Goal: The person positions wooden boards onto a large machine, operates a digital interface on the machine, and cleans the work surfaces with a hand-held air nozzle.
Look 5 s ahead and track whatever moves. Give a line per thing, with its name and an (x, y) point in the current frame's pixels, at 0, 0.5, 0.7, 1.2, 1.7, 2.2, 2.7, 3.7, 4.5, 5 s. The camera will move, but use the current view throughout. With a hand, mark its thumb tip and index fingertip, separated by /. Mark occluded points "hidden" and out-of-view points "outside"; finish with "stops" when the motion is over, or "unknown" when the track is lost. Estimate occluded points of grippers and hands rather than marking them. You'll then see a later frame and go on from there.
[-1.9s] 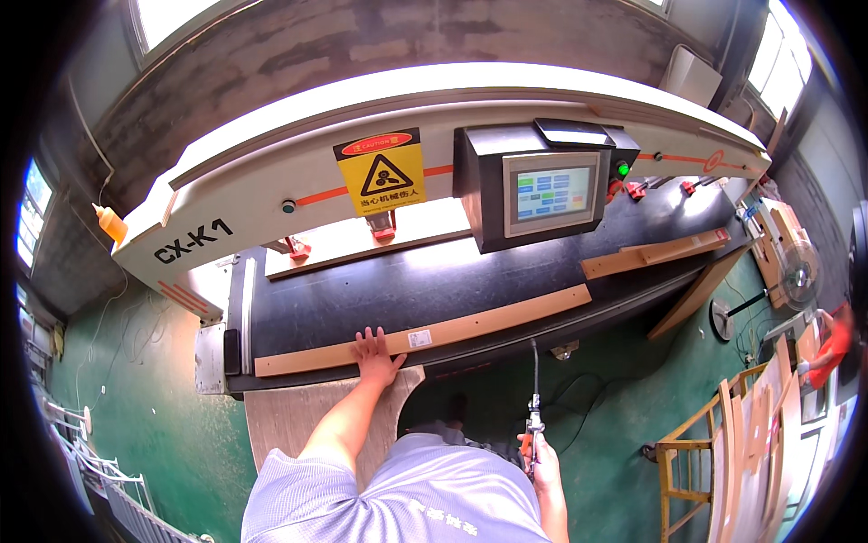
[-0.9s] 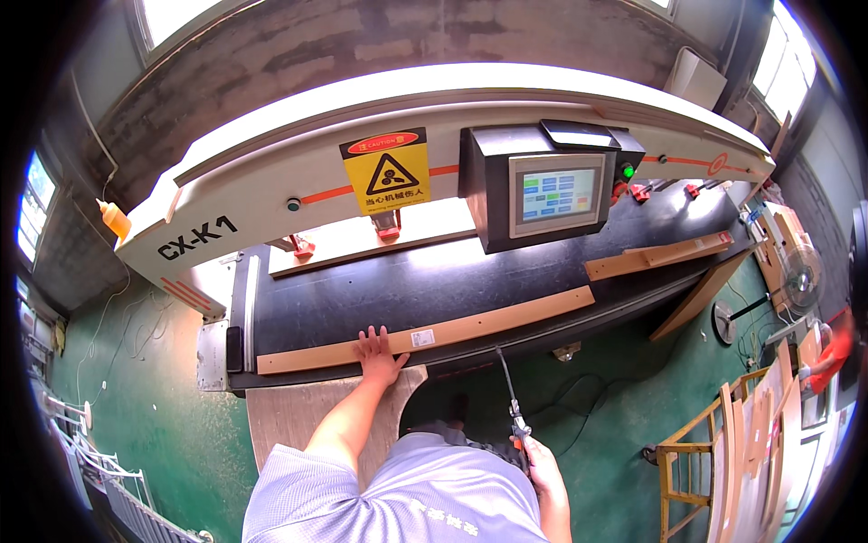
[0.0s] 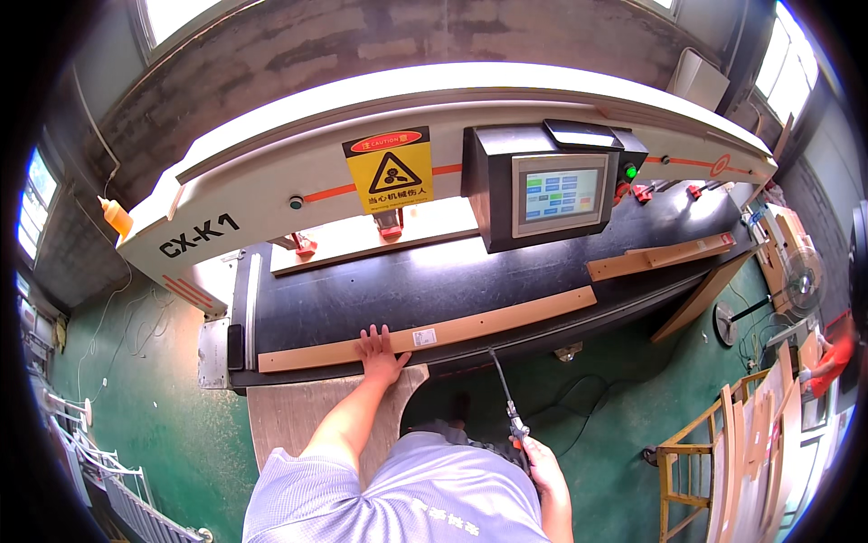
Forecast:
air blow gun with long nozzle: (517, 424) (516, 423) (516, 423) (514, 423) (514, 423) (519, 433) (534, 417) (521, 419) stops
long narrow wooden strip: (434, 335) (434, 335) (434, 335) (434, 335) (434, 335) (434, 335) (434, 335) (434, 335) (435, 323) (426, 240)
medium narrow wooden strip with white label: hidden hidden hidden hidden hidden hidden hidden (413, 286) (435, 308) (435, 308)
right hand: (526, 437)/(511, 440) (526, 438)/(512, 440) (525, 438)/(511, 440) (524, 439)/(511, 440) (523, 440)/(511, 441) (528, 445)/(518, 450) (542, 426)/(531, 435) (527, 433)/(519, 434) (523, 441)/(516, 439) (522, 434)/(514, 441)

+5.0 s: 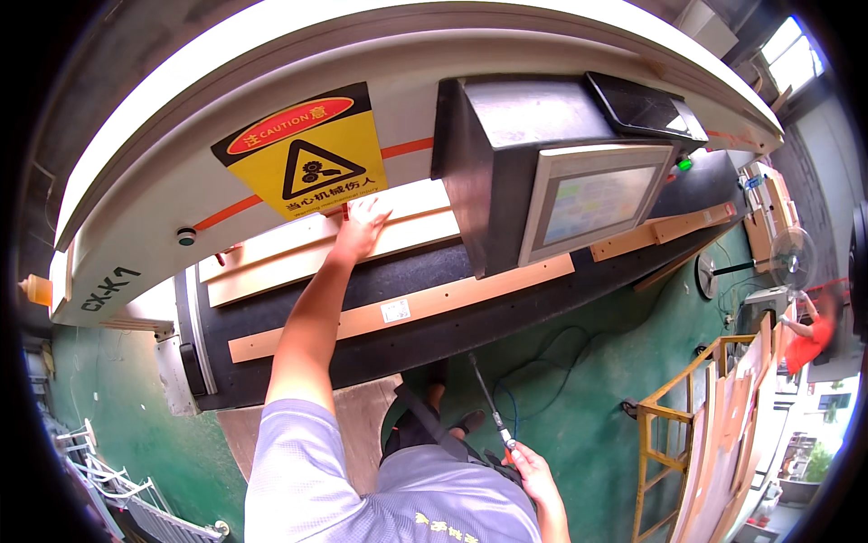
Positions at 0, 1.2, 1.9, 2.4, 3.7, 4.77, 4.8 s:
air blow gun with long nozzle: (505, 433) (504, 437) (507, 429) (503, 436) (546, 443) (511, 461) (510, 461)
wide wooden board: (410, 233) (400, 199) (394, 194) stops
left hand: (381, 221)/(389, 211) (426, 204)/(410, 176) (343, 235)/(339, 225) (195, 213)/(203, 211) (395, 338)/(356, 294) unknown
right hand: (513, 450)/(504, 451) (511, 455)/(506, 449) (513, 450)/(506, 440) (509, 458)/(500, 446) (553, 460)/(540, 465) (524, 481)/(525, 471) (524, 479)/(526, 468)

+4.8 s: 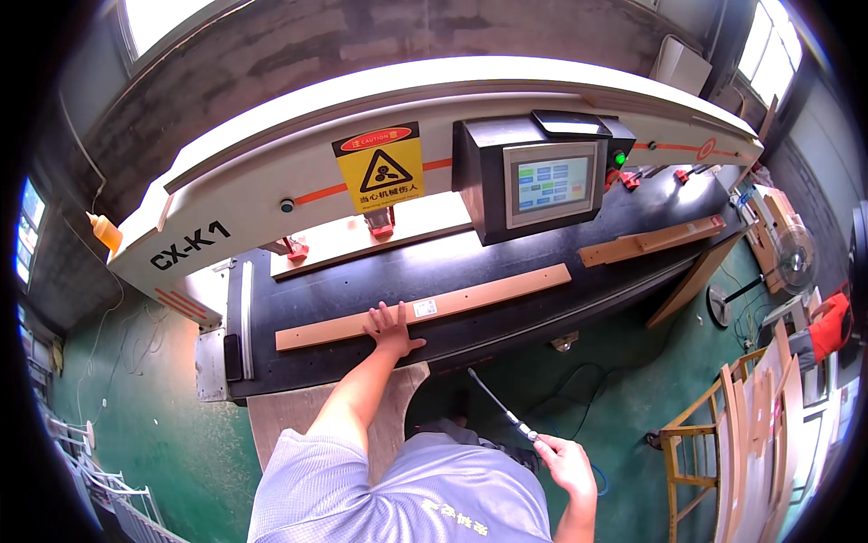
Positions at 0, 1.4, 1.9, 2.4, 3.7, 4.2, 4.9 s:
right hand: (538, 444)/(540, 438) (518, 440)/(529, 430) unknown

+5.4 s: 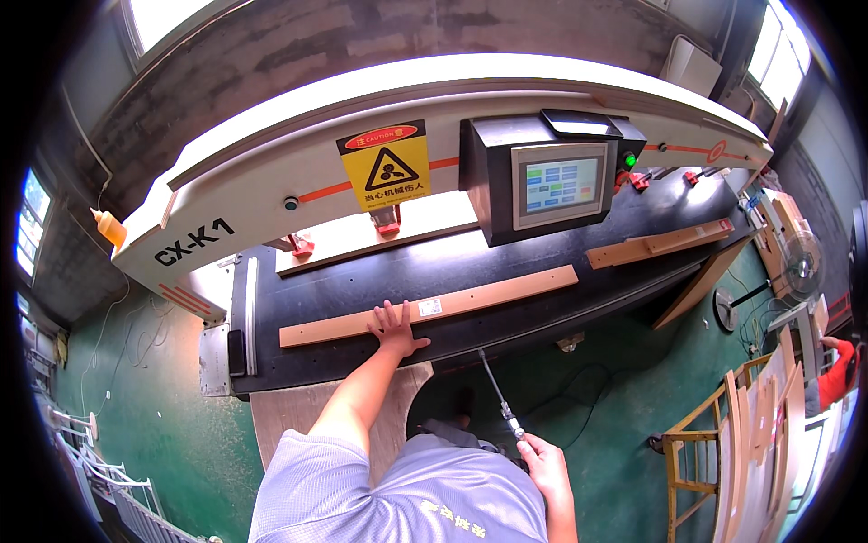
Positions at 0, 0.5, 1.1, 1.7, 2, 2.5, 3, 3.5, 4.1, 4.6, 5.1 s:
air blow gun with long nozzle: (513, 422) (511, 423) (511, 424) (506, 424) (517, 414) (515, 405) (504, 382) (529, 387) (559, 403) (616, 346) (545, 371)
long narrow wooden strip: hidden hidden hidden hidden hidden hidden (437, 211) (431, 258) (457, 312) (476, 327) (466, 358)
medium narrow wooden strip with white label: (435, 305) (435, 305) (435, 305) (435, 305) (435, 305) (435, 305) (435, 305) (435, 305) (442, 304) (459, 316) (464, 340)
wide wooden board: (430, 217) (430, 217) (430, 217) (430, 217) (430, 217) (441, 225) (440, 277) stops
right hand: (520, 443)/(522, 436) (519, 444)/(521, 437) (519, 445)/(521, 437) (516, 443)/(518, 436) (523, 434)/(523, 424) (520, 417)/(519, 414) (512, 395)/(510, 394) (532, 404)/(531, 402) (564, 421)/(555, 422) (617, 363)/(605, 366) (567, 373)/(568, 388)

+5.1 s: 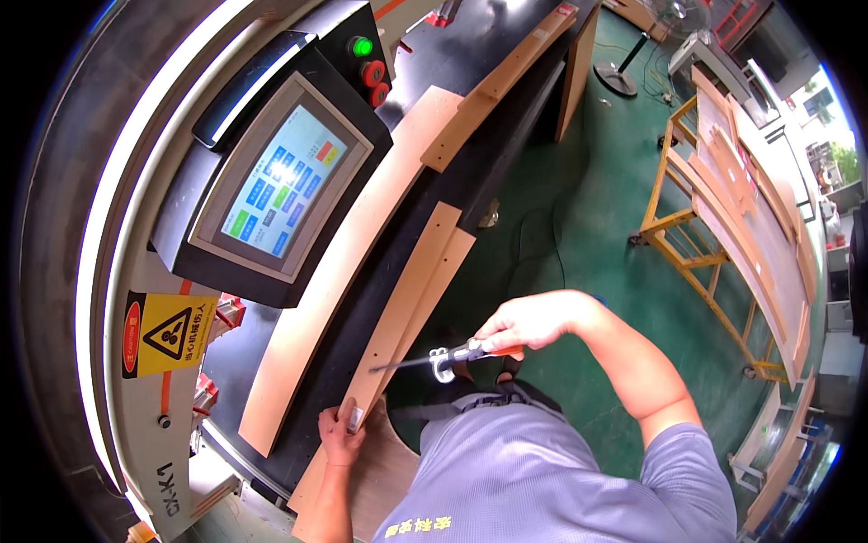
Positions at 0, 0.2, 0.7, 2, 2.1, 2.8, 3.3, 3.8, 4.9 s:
air blow gun with long nozzle: (464, 353) (529, 366) (601, 267) (732, 333) (736, 325) (747, 331) (759, 330) (756, 318) (625, 242)
long narrow wooden strip: (400, 350) (426, 343) (644, 256) (671, 295) stops
medium narrow wooden strip with white label: (380, 350) (401, 338) (645, 238) (731, 229) (729, 225) (782, 284) (782, 290) stops
left hand: (362, 428)/(351, 400) (377, 430)/(367, 399) (553, 320)/(564, 286) (699, 202)/(713, 194) (697, 199)/(711, 192) (766, 271)/(774, 269) (763, 281)/(773, 279) (717, 256)/(720, 238) (516, 113)/(496, 88)
right hand: (487, 339)/(502, 347) (553, 364)/(561, 371) (607, 290)/(599, 274) (732, 332)/(727, 331) (736, 326)/(730, 325) (748, 331)/(743, 327) (761, 338)/(756, 330) (762, 323)/(754, 321) (640, 243)/(624, 251)

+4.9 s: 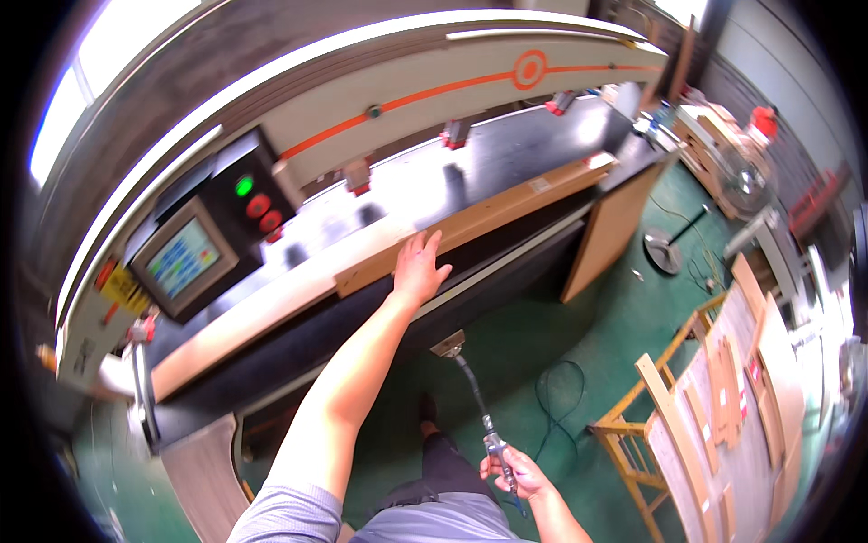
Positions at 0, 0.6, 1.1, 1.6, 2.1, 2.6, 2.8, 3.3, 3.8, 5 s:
air blow gun with long nozzle: (494, 443) (441, 414) (330, 430) (322, 448) (325, 460) (322, 473) (323, 476) (329, 465) (318, 455) (280, 455)
wide wooden board: (282, 301) (282, 301) (282, 301) (218, 334) (222, 307) (220, 291) (220, 288) (171, 301) stops
short wooden strip with red sticker: (522, 201) (440, 244) (213, 322) (224, 310) hidden hidden hidden hidden hidden hidden
left hand: (447, 268)/(437, 234) (338, 308)/(334, 275) (201, 349)/(201, 327) (223, 335)/(215, 319) (248, 327)/(242, 307) (242, 298)/(231, 279) (241, 296)/(228, 277) (121, 335)/(123, 331) (124, 322)/(122, 321) (230, 366)/(216, 349)
right hand: (509, 452)/(489, 451) (445, 425)/(435, 417) (328, 443)/(335, 432) (318, 465)/(326, 457) (319, 479)/(330, 469) (312, 487)/(329, 478) (312, 489)/(330, 481) (325, 481)/(334, 471) (319, 480)/(325, 466) (280, 472)/(291, 466)

